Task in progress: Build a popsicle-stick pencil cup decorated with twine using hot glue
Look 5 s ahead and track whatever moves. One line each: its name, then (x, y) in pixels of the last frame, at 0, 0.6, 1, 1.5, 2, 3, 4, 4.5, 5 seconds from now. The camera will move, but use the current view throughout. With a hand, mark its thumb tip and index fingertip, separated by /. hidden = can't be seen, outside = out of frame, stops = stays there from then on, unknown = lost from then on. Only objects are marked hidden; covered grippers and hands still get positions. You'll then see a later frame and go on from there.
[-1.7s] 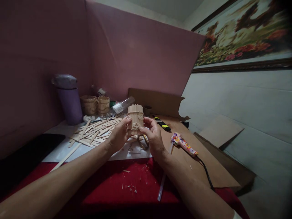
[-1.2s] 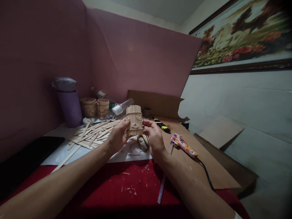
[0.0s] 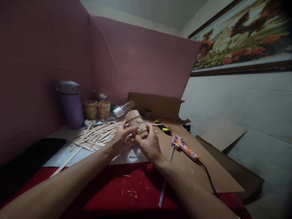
right hand: (134, 134)/(143, 123) (135, 135)/(143, 122) (134, 136)/(143, 122) (134, 136)/(143, 122) (136, 130)/(145, 123) (137, 133)/(145, 123) (137, 130)/(146, 123) (137, 129)/(144, 124) (139, 127)/(143, 123)

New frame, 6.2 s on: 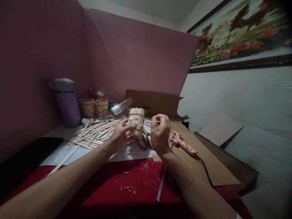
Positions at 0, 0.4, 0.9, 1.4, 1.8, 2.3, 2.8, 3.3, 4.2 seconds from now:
popsicle-stick cup with twine: (136, 122) (135, 123) (138, 123) (138, 122) (136, 121) (136, 122) (136, 121) (134, 119) (136, 116)
left hand: (138, 126)/(135, 120) (137, 125)/(136, 121) (139, 127)/(138, 121) (137, 127)/(138, 120) (132, 124)/(136, 121) (133, 123)/(138, 124) (132, 121)/(138, 121) (132, 121)/(137, 118) (129, 114)/(133, 113)
right hand: (155, 118)/(153, 120) (156, 117)/(154, 119) (146, 121)/(144, 122) (165, 115)/(164, 118) (163, 113)/(162, 116) (144, 122)/(145, 125) (146, 122)/(144, 124) (146, 119)/(142, 123) (135, 130)/(145, 114)

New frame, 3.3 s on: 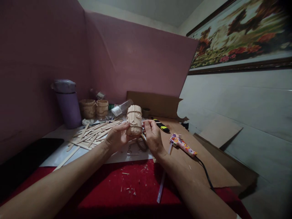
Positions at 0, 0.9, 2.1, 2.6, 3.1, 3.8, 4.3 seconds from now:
left hand: (132, 123)/(138, 120) (129, 115)/(133, 114) (122, 110)/(126, 114) (126, 113)/(127, 116) (124, 113)/(124, 111) (125, 111)/(123, 116) (126, 112)/(127, 113)
right hand: (146, 121)/(143, 124) (135, 132)/(145, 115) (136, 132)/(147, 111) (136, 133)/(142, 112) (135, 131)/(148, 112) (135, 130)/(144, 115) (139, 124)/(141, 118)

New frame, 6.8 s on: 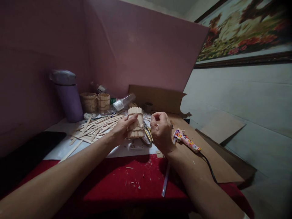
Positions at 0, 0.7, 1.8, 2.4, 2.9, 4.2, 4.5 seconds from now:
popsicle-stick cup with twine: (136, 122) (135, 120) (131, 118) (131, 116) (131, 117) (129, 115) (128, 116)
left hand: (139, 113)/(139, 118) (131, 111)/(138, 114) (124, 107)/(136, 113) (127, 110)/(135, 111) (129, 112)/(136, 114) (121, 109)/(135, 113) (124, 111)/(137, 115)
right hand: (153, 117)/(152, 118) (160, 114)/(160, 115) (187, 105)/(184, 109) (146, 120)/(141, 119) (134, 119)/(133, 123) (149, 120)/(146, 121) (150, 121)/(145, 124)

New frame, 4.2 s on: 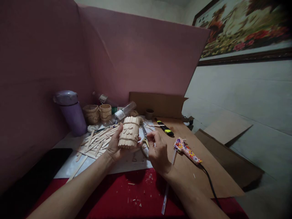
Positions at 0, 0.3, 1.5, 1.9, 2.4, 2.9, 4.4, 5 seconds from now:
popsicle-stick cup with twine: (130, 133) (129, 134) (131, 122) (132, 124) (131, 126) stops
left hand: (123, 124)/(136, 127) (125, 125)/(138, 128) (139, 126)/(127, 114) (137, 121)/(131, 105) (133, 110)/(125, 103) (142, 158)/(139, 169) outside/(170, 215) (169, 192)/(171, 170)
right hand: (150, 137)/(147, 138) (150, 138)/(146, 140) (151, 135)/(148, 137) (151, 135)/(148, 137) (151, 135)/(148, 137) (163, 145)/(143, 159) unknown

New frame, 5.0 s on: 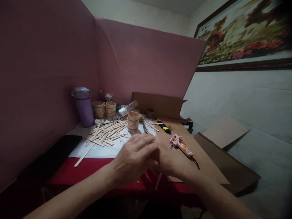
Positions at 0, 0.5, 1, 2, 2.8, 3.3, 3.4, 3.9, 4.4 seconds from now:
clear plastic bottle with white label: (128, 109) (128, 109) (128, 109) (129, 107) (130, 102) stops
left hand: (160, 162)/(162, 148) (154, 147)/(156, 129) (119, 113)/(120, 111) (121, 111)/(122, 108) (123, 97)/(126, 98) (125, 101)/(127, 97) (129, 103)/(130, 97) (150, 136)/(150, 139) (144, 138)/(144, 142)
right hand: (142, 146)/(139, 143) (142, 131)/(141, 129) (151, 125)/(150, 129) (146, 127)/(147, 134) (146, 129)/(146, 135) (146, 129)/(147, 133) (147, 129)/(147, 132) (151, 127)/(149, 132) (151, 127)/(150, 131)

